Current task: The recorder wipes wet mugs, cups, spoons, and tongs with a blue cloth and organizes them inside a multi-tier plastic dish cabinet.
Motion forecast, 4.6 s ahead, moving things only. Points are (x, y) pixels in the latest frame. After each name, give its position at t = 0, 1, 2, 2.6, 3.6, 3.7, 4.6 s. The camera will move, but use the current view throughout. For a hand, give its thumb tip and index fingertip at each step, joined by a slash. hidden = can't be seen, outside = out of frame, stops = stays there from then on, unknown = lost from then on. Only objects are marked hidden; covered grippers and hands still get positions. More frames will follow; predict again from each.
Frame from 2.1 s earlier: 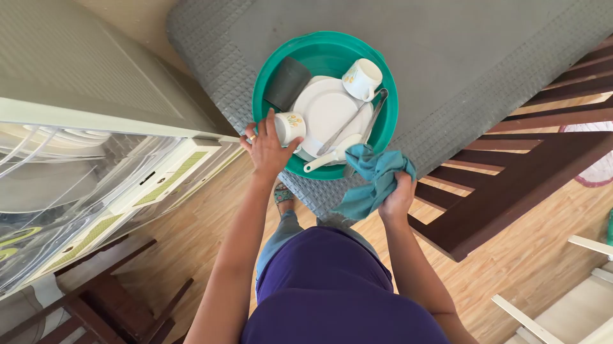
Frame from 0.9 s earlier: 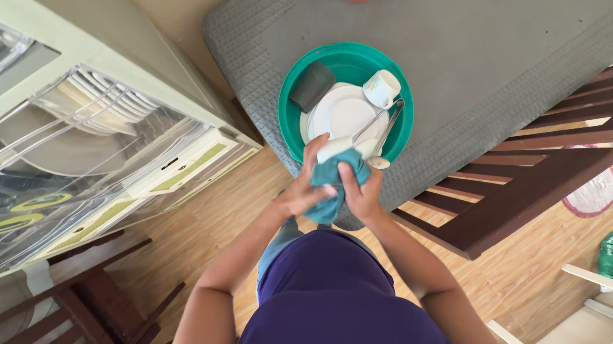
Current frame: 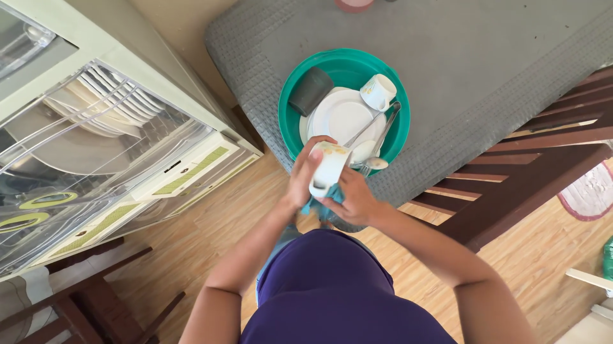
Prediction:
white mug with yellow floral print: (329, 167) (347, 171) (367, 161) (321, 160) (340, 174) (343, 173) (338, 187)
blue cloth: (328, 197) (383, 157) (376, 194) (347, 190) (360, 183) (347, 207) (350, 210)
left hand: (317, 150)/(333, 144) (319, 173)/(332, 161) (351, 191)/(351, 184) (295, 150)/(317, 126) (337, 160)/(343, 148) (346, 174)/(344, 146) (336, 203)/(330, 158)
right hand: (318, 198)/(319, 177) (407, 134)/(381, 127) (375, 134)/(359, 136) (368, 165)/(373, 155) (334, 198)/(336, 174) (335, 204)/(334, 177) (345, 197)/(331, 178)

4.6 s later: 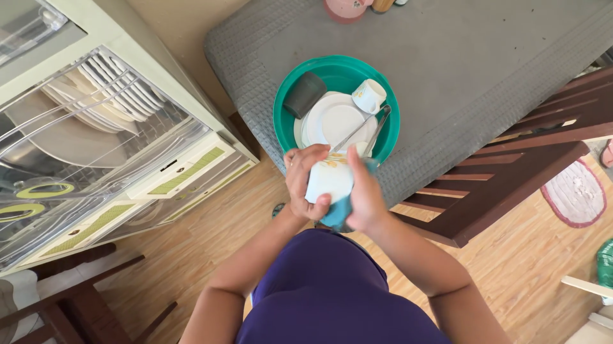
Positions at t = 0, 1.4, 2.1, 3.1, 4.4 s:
white mug with yellow floral print: (330, 180) (315, 190) (324, 200) (343, 182) (335, 182)
blue cloth: (343, 203) (405, 169) (393, 185) (327, 205) (375, 201)
left hand: (329, 194)/(323, 151) (289, 191)/(322, 163) (318, 227)/(308, 200) (336, 195)/(329, 166) (344, 194)/(323, 162)
right hand: (337, 189)/(324, 172) (437, 174)/(416, 157) (427, 172)/(393, 180) (322, 202)/(334, 199) (360, 206)/(370, 191)

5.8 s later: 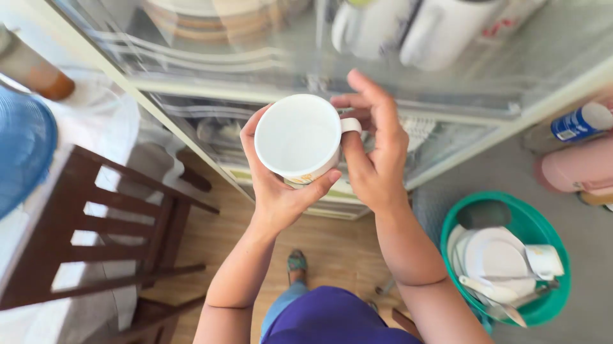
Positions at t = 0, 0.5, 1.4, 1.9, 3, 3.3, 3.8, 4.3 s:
white mug with yellow floral print: (299, 140) (256, 82) (305, 175) (422, 288) (605, 110) outside outside outside
clear cabinet door with green oval handle: (441, 48) outside (517, 28) outside (573, 226) stops
left hand: (336, 174)/(272, 116) (283, 120)/(234, 49) (289, 217)/(325, 132) (397, 339)/(447, 245) (532, 156)/(579, 119) (544, 148)/(593, 109) (540, 64)/outside (511, 86)/(553, 9)
right hand: (350, 124)/(357, 87) (298, 26)/outside (353, 146)/(400, 145) (489, 322)/(521, 323) (571, 145)/(611, 136) (586, 134)/outside outside (564, 21)/outside

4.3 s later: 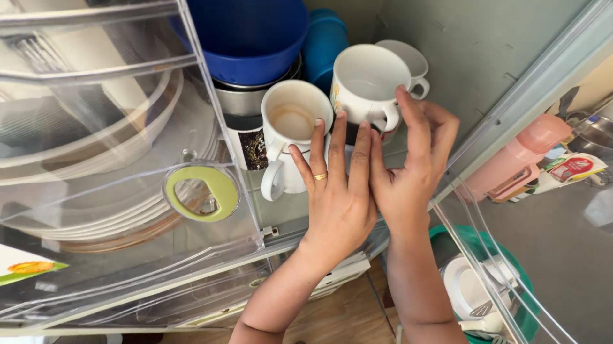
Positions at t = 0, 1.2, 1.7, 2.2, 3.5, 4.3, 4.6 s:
blue cloth: outside outside outside (459, 314) (477, 235) (509, 299) (494, 313)
dark gray plastic cup: (421, 219) (421, 219) (421, 219) (421, 219) (447, 204) (502, 261) (509, 284)
left hand: (369, 177)/(362, 127) outside outside (458, 297)/(465, 285) (443, 220)/(435, 196) (484, 245)/(497, 234) (506, 254)/(488, 242)
right hand: (374, 130)/(395, 98) outside outside (446, 331)/(454, 297) (479, 243)/(483, 231) (504, 294)/(494, 262) (486, 301)/(492, 280)

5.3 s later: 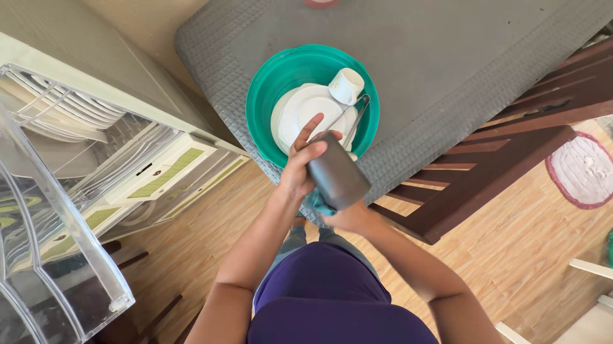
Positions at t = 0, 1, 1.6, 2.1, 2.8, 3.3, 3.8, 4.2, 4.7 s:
blue cloth: (320, 203) (368, 158) (386, 175) (339, 165) (375, 124) (358, 182) (390, 141) (348, 212) hidden
dark gray plastic cup: (335, 171) (349, 173) (357, 180) (340, 155) (354, 174) (367, 172) (366, 165) (372, 169) (344, 193)
left hand: (321, 148)/(323, 115) (349, 211)/(339, 158) (365, 218)/(348, 157) (350, 204)/(324, 154) (328, 180)/(328, 159) (348, 194)/(340, 183) (355, 197)/(363, 195) (384, 188)/(330, 135) (335, 216)/(356, 167)
right hand: (317, 198)/(319, 166) (358, 140)/(360, 150) (398, 148)/(374, 156) (338, 143)/(348, 153) (398, 119)/(377, 122) (383, 147)/(360, 146) (406, 147)/(386, 146) (404, 145)/(385, 140) (354, 224)/(357, 212)

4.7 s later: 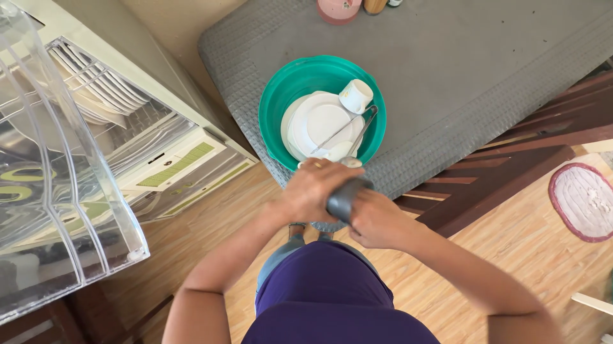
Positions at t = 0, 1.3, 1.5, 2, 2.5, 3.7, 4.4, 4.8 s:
blue cloth: hidden (363, 195) (347, 197) (353, 198) stops
dark gray plastic cup: (347, 198) (311, 169) (322, 180) (330, 206) (287, 262) outside outside outside
left hand: (336, 219)/(361, 171) (308, 189)/(295, 155) (329, 200)/(309, 166) (334, 229)/(319, 192) (301, 281)/(257, 254) outside outside outside
right hand: (353, 231)/(357, 219) (380, 186)/(379, 178) (346, 187)/(359, 190) (342, 228)/(364, 194) (288, 292)/(294, 275) outside outside outside

